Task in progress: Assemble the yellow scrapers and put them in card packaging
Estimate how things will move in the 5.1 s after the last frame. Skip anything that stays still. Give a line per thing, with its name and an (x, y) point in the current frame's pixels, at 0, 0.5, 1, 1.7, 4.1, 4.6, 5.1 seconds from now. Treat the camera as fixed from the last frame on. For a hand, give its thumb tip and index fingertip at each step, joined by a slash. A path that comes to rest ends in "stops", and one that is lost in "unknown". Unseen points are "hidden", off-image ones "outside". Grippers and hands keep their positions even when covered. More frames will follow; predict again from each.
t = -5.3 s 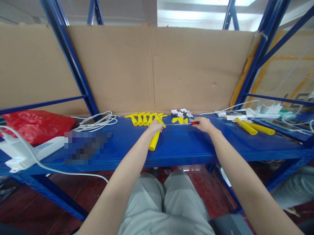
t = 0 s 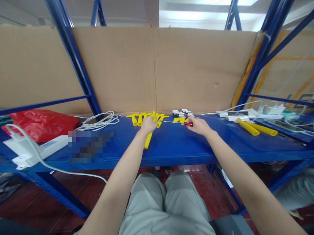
red-handled screwdriver: (188, 124) (188, 124) (188, 123) (188, 119) (188, 119) stops
right hand: (188, 125)/(187, 122) (185, 124)/(185, 124) (185, 124)/(185, 121) (185, 121)/(184, 119) (189, 110)/(194, 116) (191, 113)/(194, 116) (193, 107)/(195, 114)

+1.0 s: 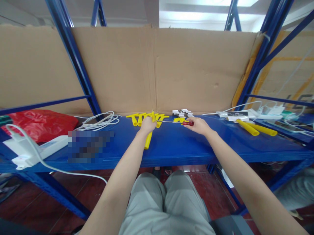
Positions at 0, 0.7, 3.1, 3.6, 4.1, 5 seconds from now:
red-handled screwdriver: (188, 123) (188, 119) (188, 119) stops
right hand: (185, 125)/(185, 121) (185, 121)/(184, 119) (189, 110)/(194, 116) (191, 113)/(194, 117) (193, 107)/(195, 114) (194, 109)/(195, 117)

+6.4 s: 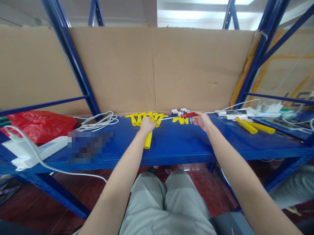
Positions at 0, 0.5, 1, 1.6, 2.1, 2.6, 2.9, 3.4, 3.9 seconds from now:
red-handled screwdriver: (187, 116) (188, 116) (188, 117) (188, 119) (186, 117) (187, 117) (189, 117) (196, 121) (195, 125)
right hand: (193, 111)/(192, 114) (192, 108)/(194, 117) (193, 108)/(192, 118) (193, 111)/(192, 119) (192, 114)/(192, 117) (192, 111)/(193, 117) (194, 113)/(194, 115) (200, 118)/(198, 119) (198, 119)/(200, 125)

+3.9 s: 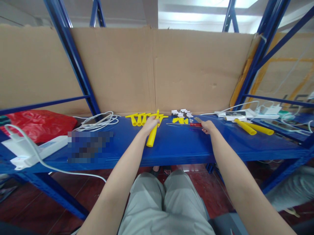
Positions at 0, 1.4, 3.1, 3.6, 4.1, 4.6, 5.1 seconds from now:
yellow plastic scraper: (154, 132) (160, 122) (158, 126) stops
left hand: (159, 122)/(161, 119) (161, 124)/(163, 115) (163, 125)/(167, 118) (164, 126)/(168, 118) (164, 126)/(168, 118) (164, 127)/(168, 120) (164, 128)/(169, 122)
right hand: (198, 120)/(200, 126) (200, 117)/(200, 118) unknown

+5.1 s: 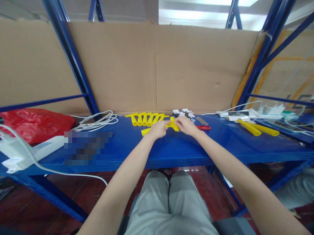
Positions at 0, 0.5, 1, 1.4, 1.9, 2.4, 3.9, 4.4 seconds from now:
right hand: (176, 122)/(176, 124) (176, 124)/(176, 125) (174, 125)/(176, 126) (173, 126)/(175, 126) (174, 126)/(175, 127) (176, 122)/(179, 121) (199, 123)/(194, 121) (197, 124)/(193, 122)

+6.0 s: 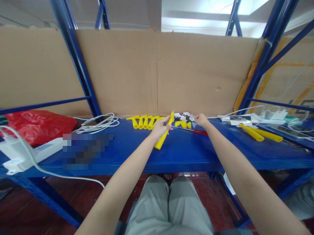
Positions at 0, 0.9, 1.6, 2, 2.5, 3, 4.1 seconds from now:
left hand: (172, 125)/(172, 114) (173, 130)/(172, 120) (173, 129)/(173, 120) (173, 130)/(173, 120) (173, 131)/(174, 119) (173, 129)/(174, 117) (165, 126)/(163, 116)
right hand: (193, 120)/(192, 120) (173, 121)/(176, 122) (173, 120)/(175, 121) (173, 121)/(174, 120) (173, 121)/(175, 123) (173, 120)/(175, 120) (197, 129)/(197, 127)

